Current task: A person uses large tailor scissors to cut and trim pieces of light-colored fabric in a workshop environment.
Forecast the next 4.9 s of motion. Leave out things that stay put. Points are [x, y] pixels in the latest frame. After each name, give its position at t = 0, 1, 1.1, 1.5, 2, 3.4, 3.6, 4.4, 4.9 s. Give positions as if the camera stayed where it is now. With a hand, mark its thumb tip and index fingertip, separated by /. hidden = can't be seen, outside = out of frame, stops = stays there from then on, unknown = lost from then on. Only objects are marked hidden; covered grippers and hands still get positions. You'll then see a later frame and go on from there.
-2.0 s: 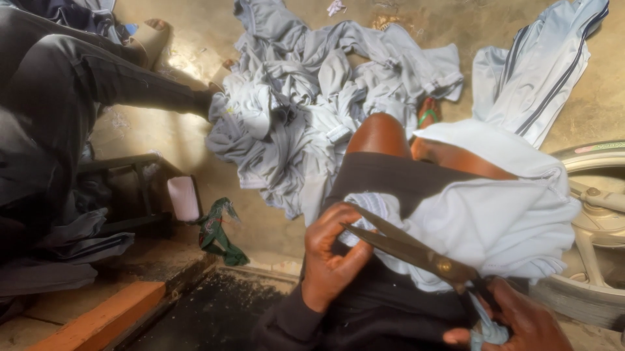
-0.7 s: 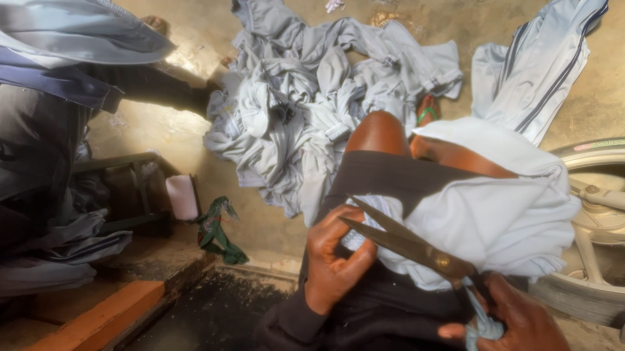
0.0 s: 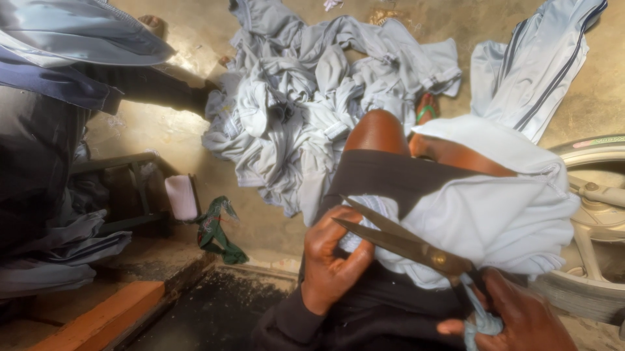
large tailor scissors: [436, 258] [471, 257] [460, 262] [457, 209] [481, 186] hidden [461, 259] [474, 221] [506, 192]
light blue track trousers: [486, 217] [484, 216] [485, 216] [497, 214] [503, 220] [539, 206] [535, 202] [535, 203] [502, 211]
left hand: [367, 230]/[365, 228] [371, 233]/[367, 226] [368, 236]/[368, 224] [394, 273]/[408, 240] [407, 255]/[410, 226] [473, 151]/[468, 157] [456, 151]/[455, 157] [444, 151]/[453, 156] [443, 187]/[436, 146]
right hand: [443, 330]/[481, 301] [472, 327]/[506, 300] [463, 331]/[506, 305] [425, 279]/[439, 242] [446, 256]/[464, 253] unknown

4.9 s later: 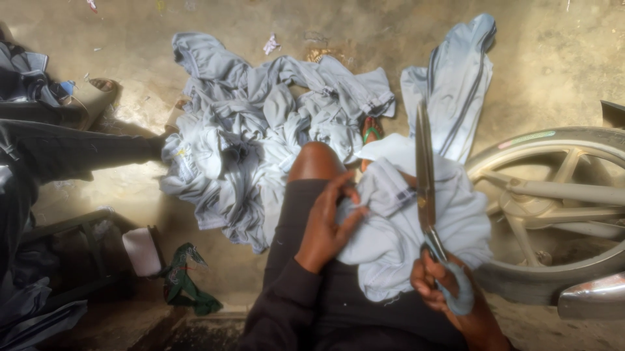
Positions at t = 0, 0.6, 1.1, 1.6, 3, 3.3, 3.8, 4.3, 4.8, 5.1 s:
large tailor scissors: [426, 203] [426, 181] [422, 196] [426, 206] [528, 195] [440, 153] [455, 158] [447, 161] [446, 170] [444, 168]
light blue track trousers: [415, 222] [358, 229] [386, 230] [388, 231] [388, 271] [380, 234] [392, 214] [383, 224] [381, 217] [381, 216]
left hand: [364, 208]/[353, 173] [186, 196]/[196, 188] [350, 226]/[334, 207] [251, 204]/[211, 177] [319, 246]/[314, 226] [357, 171]/[352, 158] [395, 114]/[396, 117] [392, 145]/[396, 142] [353, 77]/[355, 79] [395, 134]/[394, 129]
right hand: [431, 264]/[428, 274] [407, 242]/[422, 246] [403, 254]/[418, 254] [407, 264]/[424, 264] [472, 272]/[480, 247] [439, 218]/[422, 206] [442, 204]/[432, 206] [433, 204]/[427, 207] [443, 218]/[428, 220] [439, 213]/[429, 215]

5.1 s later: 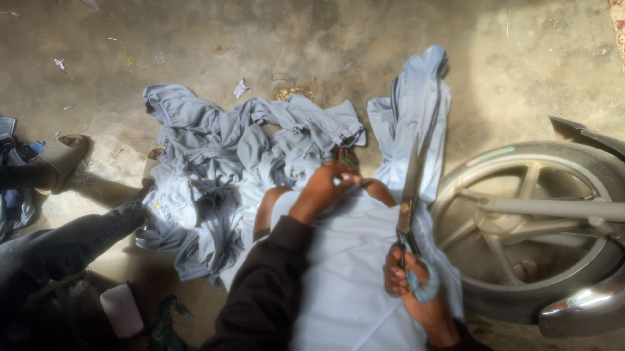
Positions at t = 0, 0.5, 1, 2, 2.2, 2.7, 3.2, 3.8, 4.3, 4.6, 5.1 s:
large tailor scissors: [405, 211] [401, 221] [389, 254] [403, 247] [400, 256] [383, 249] [374, 238] [381, 234] [389, 234] [384, 236] [359, 219]
left hand: [356, 180]/[356, 173] [354, 181]/[358, 182] [357, 177]/[360, 182] [364, 191]/[364, 183] [361, 186]/[363, 186] [356, 181]/[359, 184] [354, 181]/[357, 186] [345, 168]/[344, 176] [352, 175]/[353, 178] [341, 169]/[345, 173] [342, 162]/[343, 162]
right hand: [406, 256]/[397, 259] [406, 271]/[400, 275] [422, 296]/[411, 312] [433, 289]/[415, 305] [430, 298]/[416, 315] [412, 288]/[400, 307] [397, 269]/[387, 289] [414, 265]/[392, 290] [416, 265]/[397, 288] [412, 268]/[395, 293] [383, 236]/[371, 265]

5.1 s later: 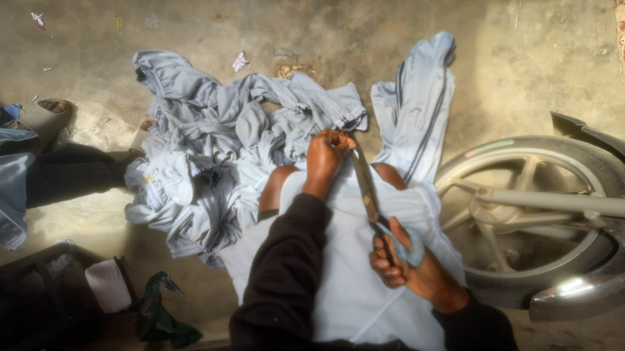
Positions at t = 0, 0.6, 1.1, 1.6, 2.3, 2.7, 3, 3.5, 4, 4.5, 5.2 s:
large tailor scissors: [369, 202] [362, 190] [394, 178] [419, 203] [409, 242] [396, 243] [388, 226] [383, 216] [382, 215] [484, 185] outside
light blue track trousers: [350, 252] [348, 254] [356, 254] [364, 255] [362, 255] [358, 255] [356, 254] [353, 255] [354, 256] [378, 259] [408, 264]
left hand: [352, 143]/[353, 144] [350, 145]/[352, 145] [331, 146]/[331, 124] [376, 174]/[375, 170] [374, 167]/[375, 167] [368, 162]/[370, 165] [368, 162]/[371, 167] [365, 161]/[370, 166] [366, 161]/[369, 166] [373, 192]/[358, 159] [234, 221]/[234, 214]
right hand: [394, 220]/[379, 248] [385, 204]/[368, 231] [427, 207]/[395, 226] [451, 239]/[421, 258] [451, 281]/[424, 304] [434, 277]/[413, 303] [421, 252]/[402, 280] [416, 238]/[399, 268] [412, 240]/[398, 267] [444, 233]/[466, 233] [528, 174]/[558, 174]

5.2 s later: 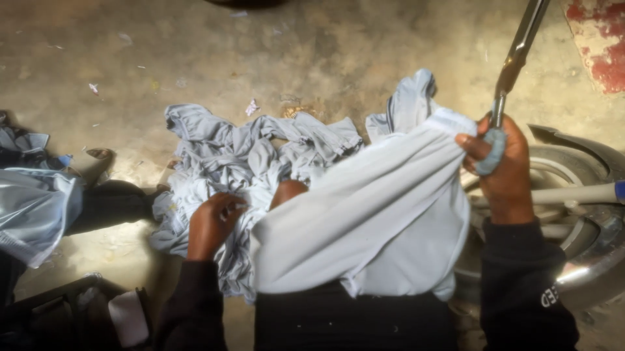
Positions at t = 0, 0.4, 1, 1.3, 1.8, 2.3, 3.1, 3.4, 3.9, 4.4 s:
large tailor scissors: [510, 70] [462, 66] [392, 190] [401, 195] [388, 307] [369, 294] [355, 276] [402, 226] [373, 221] [375, 225]
light blue track trousers: [381, 219] [367, 222] [342, 237] [339, 231] [349, 226] [353, 219] [353, 212] [348, 210] [346, 222] [345, 223]
left hand: [244, 210]/[244, 205] [341, 302]/[332, 282] [351, 282]/[346, 269] [315, 254]/[313, 258] [304, 241]/[306, 243] [309, 233]/[314, 237] [305, 231]/[312, 232] [276, 241]/[280, 228] [344, 272]/[339, 258] [334, 257]/[321, 251]
right hand: [461, 138]/[480, 135] [431, 122]/[454, 123] [381, 238]/[388, 238] [393, 249]/[398, 248] outside [420, 350]/[402, 348] [389, 325]/[392, 330] [430, 283]/[415, 285] [395, 271]/[386, 278] [395, 275]/[389, 281]

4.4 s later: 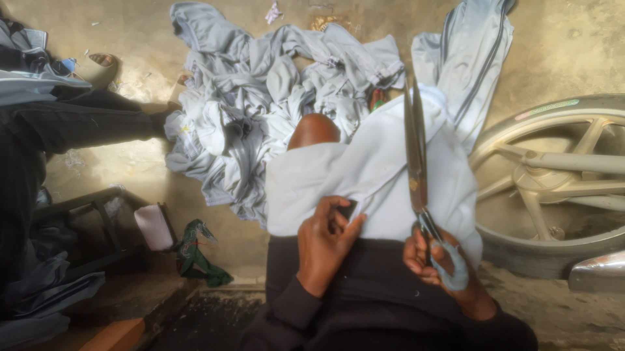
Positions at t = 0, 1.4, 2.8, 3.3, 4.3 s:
large tailor scissors: [417, 185] [409, 271] [435, 233] [433, 166] outside
light blue track trousers: [381, 180] [395, 174] [392, 174] [394, 174] [375, 89]
left hand: [361, 217]/[346, 208] [338, 194]/[343, 198] [310, 212]/[302, 191] [389, 173]/[384, 167] [352, 136]/[345, 92]
right hand: [433, 249]/[421, 250] [476, 335]/[426, 309] [483, 310]/[451, 299] [420, 214]/[435, 206] [477, 84]/[507, 83]

